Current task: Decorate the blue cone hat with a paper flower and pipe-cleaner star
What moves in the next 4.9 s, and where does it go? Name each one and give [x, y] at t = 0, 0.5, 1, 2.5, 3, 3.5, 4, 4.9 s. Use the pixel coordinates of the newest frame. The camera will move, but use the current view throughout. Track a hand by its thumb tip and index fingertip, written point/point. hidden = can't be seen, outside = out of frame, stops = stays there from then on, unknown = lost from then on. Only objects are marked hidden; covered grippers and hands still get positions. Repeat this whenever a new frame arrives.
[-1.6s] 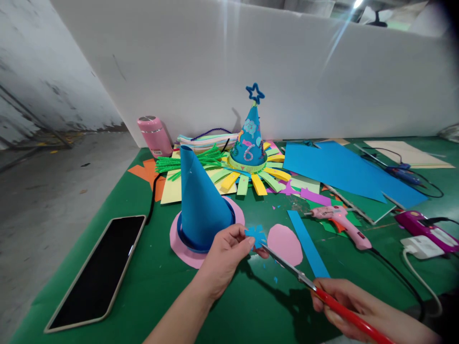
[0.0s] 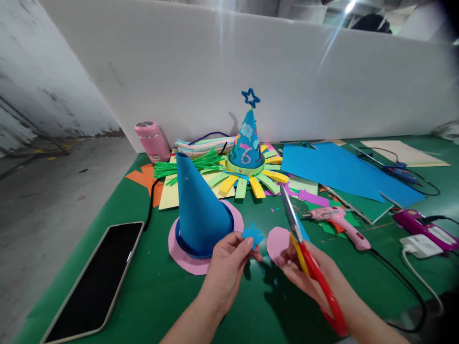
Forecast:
small blue paper flower: [252, 236] [253, 238] [258, 243] [257, 245] [252, 240] [249, 237] [248, 236] [250, 241]
scissors with red and yellow handles: [303, 248] [283, 229] [284, 226] [283, 225] [285, 227] [290, 248] [311, 281] [314, 285]
left hand: [253, 238]/[253, 246] [256, 243]/[256, 245] [257, 250]/[260, 254] [257, 252]/[260, 257] [256, 241]/[254, 247] [253, 240]/[252, 247] [250, 239]/[255, 242] [255, 243]/[257, 244]
right hand: [284, 265]/[289, 258] [260, 241]/[270, 236] [262, 241]/[269, 233] [258, 242]/[271, 232] [259, 243]/[271, 233] [283, 266]/[282, 257] [321, 303]/[306, 280] [320, 311]/[310, 305]

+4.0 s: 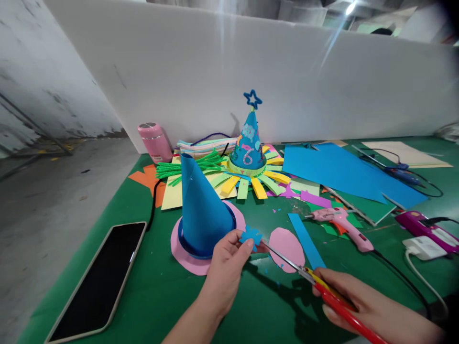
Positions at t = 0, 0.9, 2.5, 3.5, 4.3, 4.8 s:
small blue paper flower: [251, 237] [253, 241] [250, 237] [260, 246] [260, 250] [258, 245]
scissors with red and yellow handles: [314, 282] [317, 286] [318, 264] [287, 227] [296, 227] [283, 226]
left hand: [253, 239]/[258, 242] [258, 243]/[260, 245] [253, 239]/[252, 243] [263, 248]/[264, 255] [265, 253]/[263, 259] [262, 247]/[259, 253]
right hand: [325, 304]/[308, 281] [323, 312]/[313, 306] [316, 285]/[305, 267] [269, 243]/[271, 239] [277, 245]/[288, 238] [260, 248]/[272, 235]

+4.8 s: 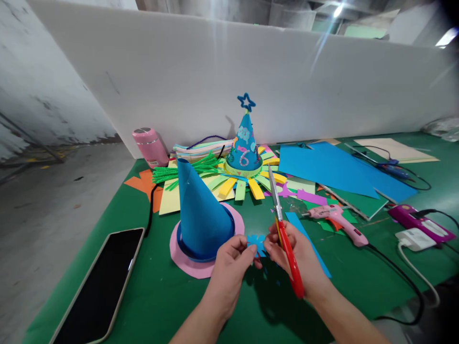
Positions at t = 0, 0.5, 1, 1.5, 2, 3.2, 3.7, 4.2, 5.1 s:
small blue paper flower: [257, 245] [248, 240] stops
scissors with red and yellow handles: [280, 226] [307, 269] [310, 286] [307, 288] [307, 287] stops
left hand: [260, 247]/[258, 252] [249, 239]/[252, 243] [248, 238]/[247, 244] stops
right hand: [259, 248]/[270, 235] [314, 287]/[301, 269] [317, 311]/[301, 285] [316, 310]/[311, 309] [318, 306]/[307, 299] [312, 312]/[308, 307] [310, 314]/[299, 296] [309, 308]/[306, 307] [311, 309]/[307, 309]

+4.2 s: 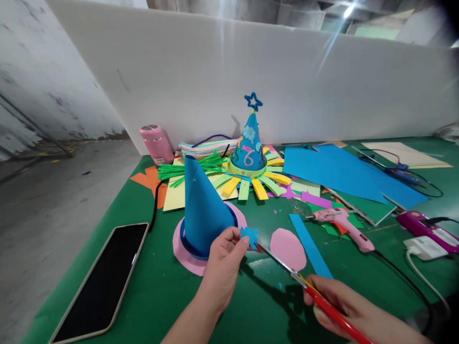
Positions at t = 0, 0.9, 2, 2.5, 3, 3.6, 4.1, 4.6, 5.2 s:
right hand: [313, 311]/[309, 311] [315, 313]/[310, 312] [316, 311]/[314, 307] [316, 309]/[304, 293] unknown

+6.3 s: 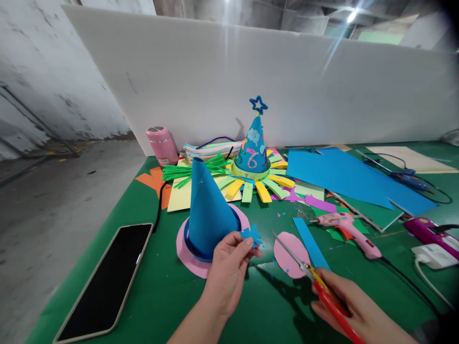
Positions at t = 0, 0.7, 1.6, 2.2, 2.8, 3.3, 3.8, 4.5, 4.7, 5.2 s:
small blue paper flower: [252, 236] [265, 248] [265, 248] [266, 250] [260, 248] [259, 244] stops
scissors with red and yellow handles: [313, 278] [296, 231] [306, 230] [291, 235] [309, 246] [309, 244] [317, 268] [312, 249] [308, 240] [309, 237]
left hand: [254, 239]/[250, 245] [268, 250]/[266, 255] [266, 249]/[267, 256] [268, 251]/[270, 258] [264, 247]/[260, 253] [261, 245]/[258, 252] [259, 242]/[255, 246] stops
right hand: [310, 301]/[314, 299] [275, 247]/[281, 246] [284, 241]/[293, 240] [271, 249]/[279, 242] [307, 260]/[306, 249] [313, 257]/[309, 241] [319, 287]/[307, 263] [321, 263]/[315, 245] [321, 256]/[315, 237] [319, 250]/[314, 234]

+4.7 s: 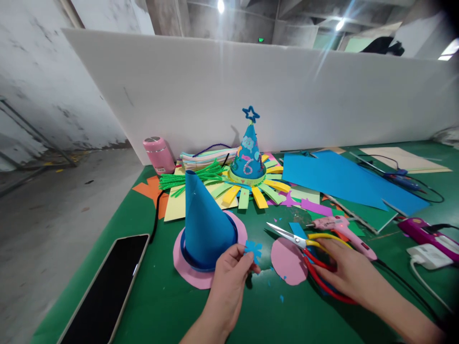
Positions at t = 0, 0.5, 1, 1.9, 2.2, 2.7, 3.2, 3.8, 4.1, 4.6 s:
left hand: [256, 252]/[253, 258] [255, 250]/[252, 257] [254, 248]/[252, 256] [255, 252]/[260, 268] [258, 252]/[260, 262] [263, 257]/[260, 259] [262, 256]/[261, 264] [258, 254]/[259, 261] [256, 253]/[261, 258] [256, 251]/[262, 257]
right hand: [318, 262]/[312, 243] [316, 256]/[311, 240] [317, 258]/[315, 242] [289, 255]/[284, 241] [258, 249]/[257, 251] [267, 249]/[266, 247] [263, 256]/[260, 254] [266, 260]/[255, 256] [270, 261]/[254, 255] [272, 261]/[256, 253]

